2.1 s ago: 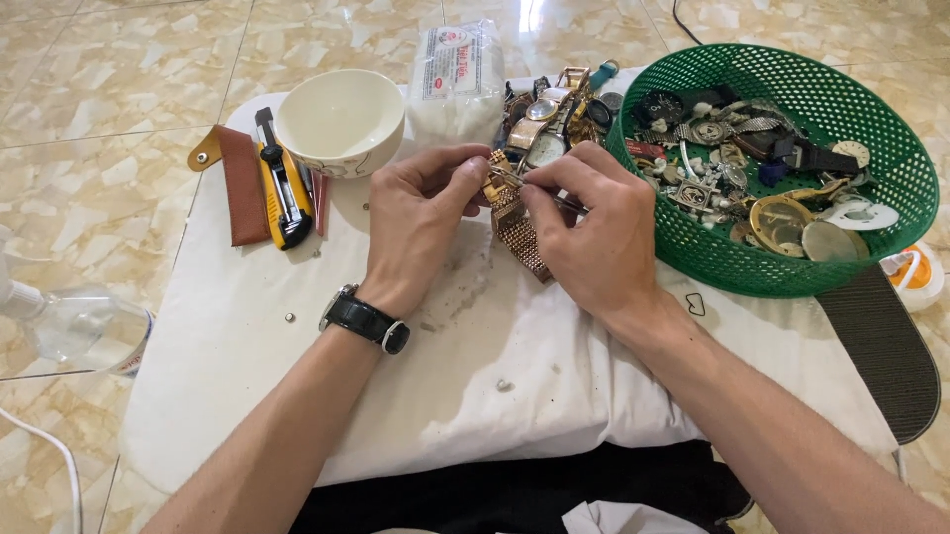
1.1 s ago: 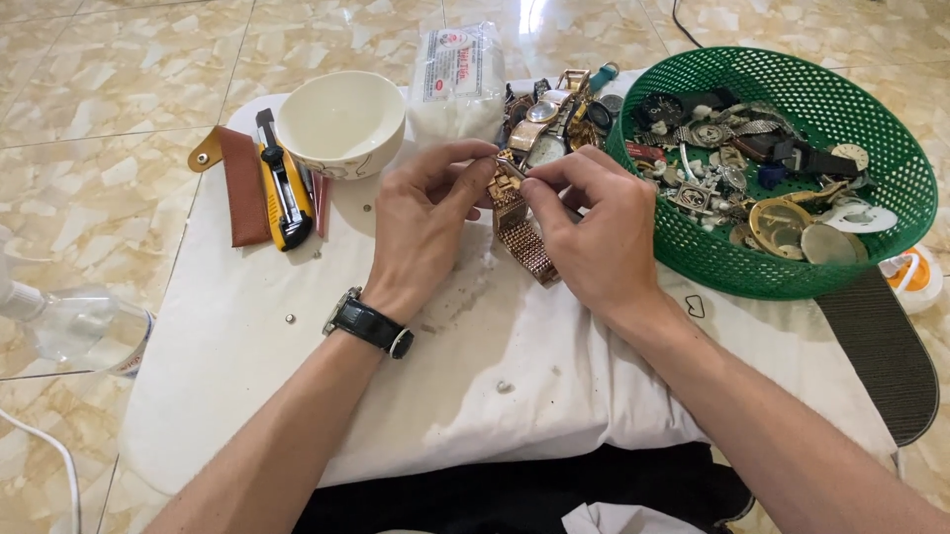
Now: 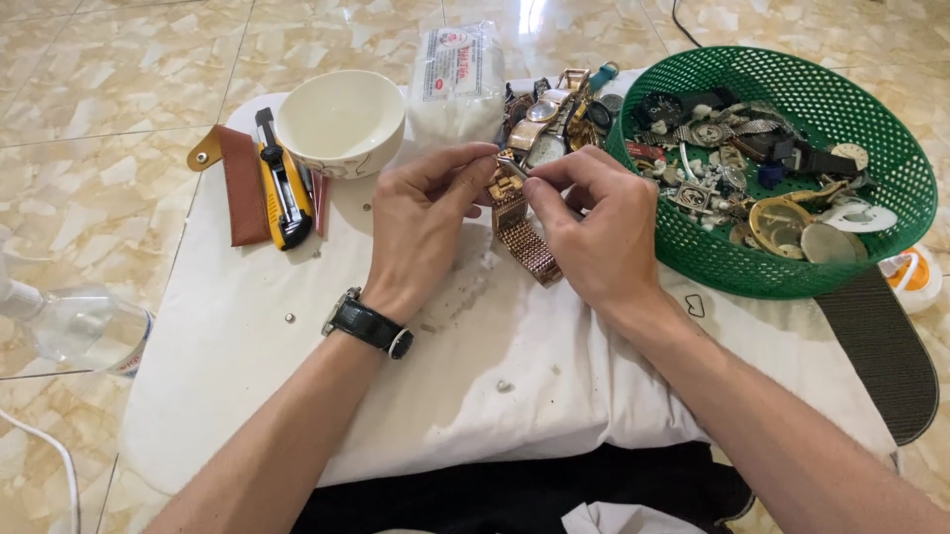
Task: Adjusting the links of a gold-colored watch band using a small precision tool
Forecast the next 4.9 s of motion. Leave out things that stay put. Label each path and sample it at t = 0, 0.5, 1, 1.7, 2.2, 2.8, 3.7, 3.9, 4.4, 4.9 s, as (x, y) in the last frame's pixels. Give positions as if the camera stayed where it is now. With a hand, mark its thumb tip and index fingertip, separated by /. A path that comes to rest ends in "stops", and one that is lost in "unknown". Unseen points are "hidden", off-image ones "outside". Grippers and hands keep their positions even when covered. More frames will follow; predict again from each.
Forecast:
left hand: (493, 159)/(496, 145) (491, 158)/(491, 142) (505, 171)/(489, 155) stops
right hand: (534, 179)/(530, 172) (536, 173)/(534, 173) (539, 172)/(540, 172) (527, 179)/(528, 181) (534, 174)/(532, 178) (517, 185)/(520, 189) (524, 179)/(524, 182) (532, 178)/(530, 180) stops

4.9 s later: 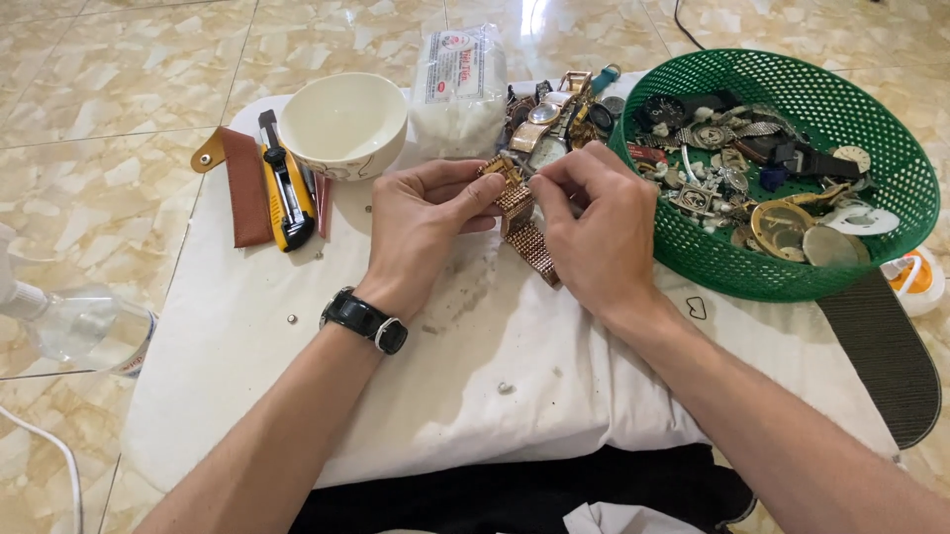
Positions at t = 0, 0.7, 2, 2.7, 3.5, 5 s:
thin metal precision tool: (528, 172) (528, 175) (536, 198) (516, 180) stops
left hand: (506, 176)/(493, 165) (508, 180)/(494, 169) (486, 169)/(486, 160) (486, 170)/(489, 162) (491, 171)/(491, 160) (482, 158)/(487, 157)
right hand: (537, 180)/(535, 182) (537, 181)/(535, 183) (515, 190)/(521, 190) (523, 183)/(524, 185) stops

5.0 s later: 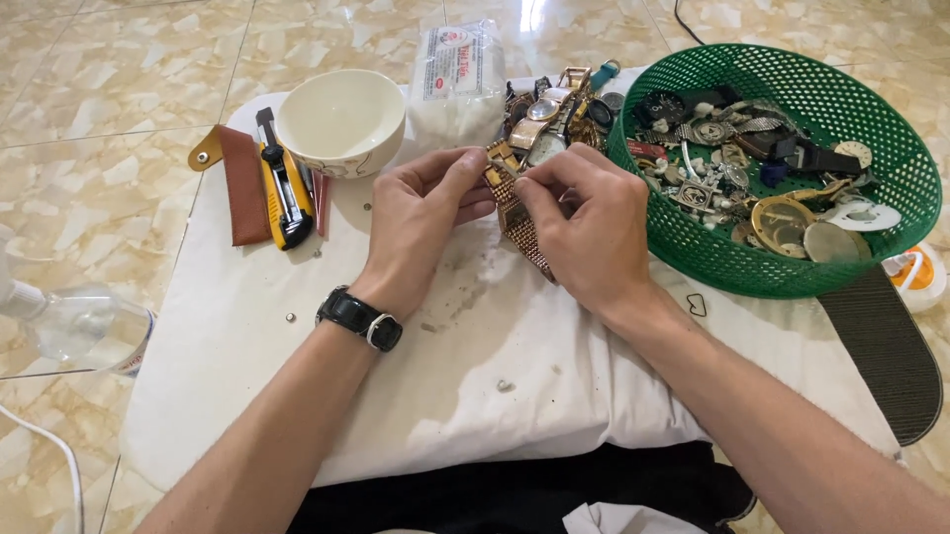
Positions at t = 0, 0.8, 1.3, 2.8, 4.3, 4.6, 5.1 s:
thin metal precision tool: (517, 175) (537, 196) (535, 192) (518, 176) (522, 173) stops

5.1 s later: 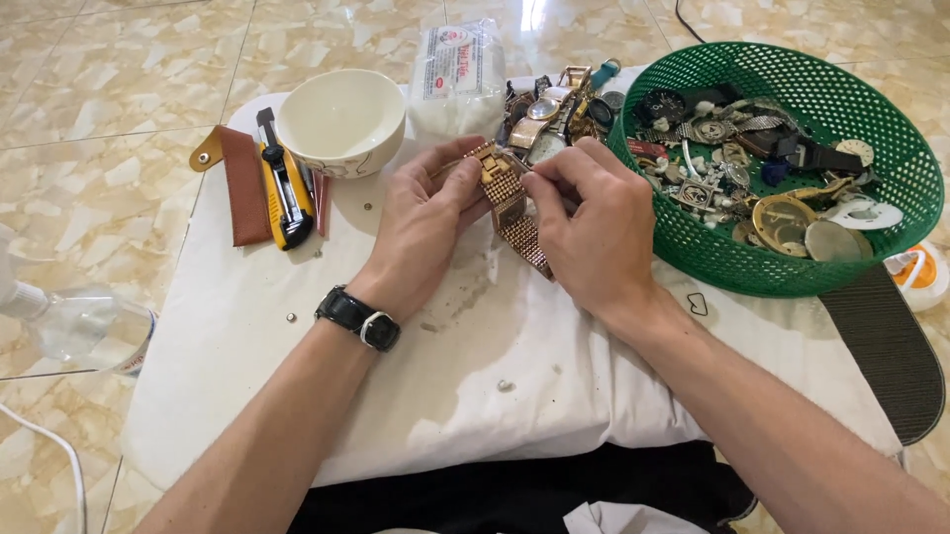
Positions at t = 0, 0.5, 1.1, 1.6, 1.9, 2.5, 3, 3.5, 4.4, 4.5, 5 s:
thin metal precision tool: (522, 168) (524, 166) (528, 175) (518, 175) (521, 173) (521, 169) (527, 184) (517, 174) (512, 180) (532, 192) (532, 194)
left hand: (475, 159)/(483, 140) (483, 161)/(491, 137) (478, 160)/(487, 135) (473, 154)/(481, 139) (473, 154)/(482, 142) (477, 152)/(478, 156) (478, 155)/(475, 158) (472, 151)/(469, 153) (463, 139)/(464, 158) stops
right hand: (528, 177)/(533, 177) (529, 174)/(534, 178) (534, 169)/(537, 175) (524, 182)/(525, 186) (527, 180)/(532, 180) (527, 174)/(530, 175) (519, 181)/(525, 183) (522, 177)/(524, 179) (514, 184)/(517, 186) stops

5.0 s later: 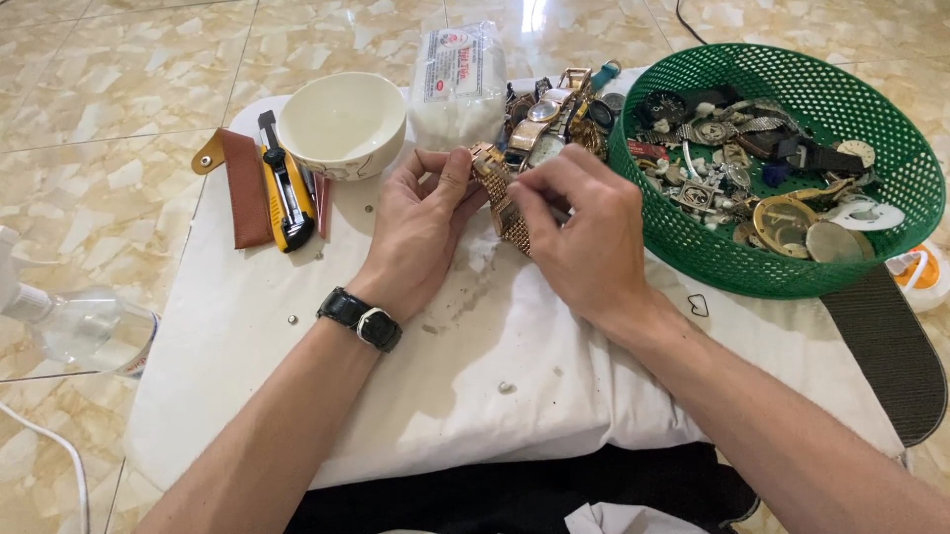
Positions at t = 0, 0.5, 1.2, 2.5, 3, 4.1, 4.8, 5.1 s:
thin metal precision tool: (531, 196) (538, 208) (540, 210) (519, 174) (517, 175) (514, 174) (532, 199) (531, 194)
left hand: (462, 145)/(463, 163) (460, 140)/(460, 159) (458, 139)/(458, 160) (457, 146)/(483, 138) (455, 141)/(483, 138) (453, 137)/(482, 142) (448, 139)/(476, 141) (455, 134)/(477, 126)

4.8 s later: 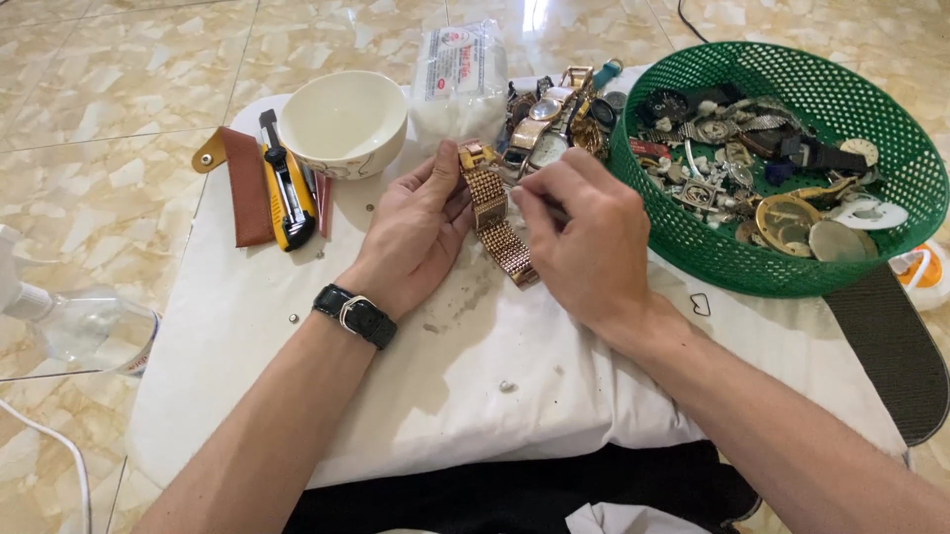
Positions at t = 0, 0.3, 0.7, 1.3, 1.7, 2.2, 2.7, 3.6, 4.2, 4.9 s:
left hand: (449, 138)/(478, 139) (457, 132)/(479, 124) (455, 135)/(484, 123) (475, 144)/(493, 132) (472, 138)/(493, 130) (463, 141)/(486, 131) (480, 151)/(494, 133) (476, 163)/(484, 134) stops

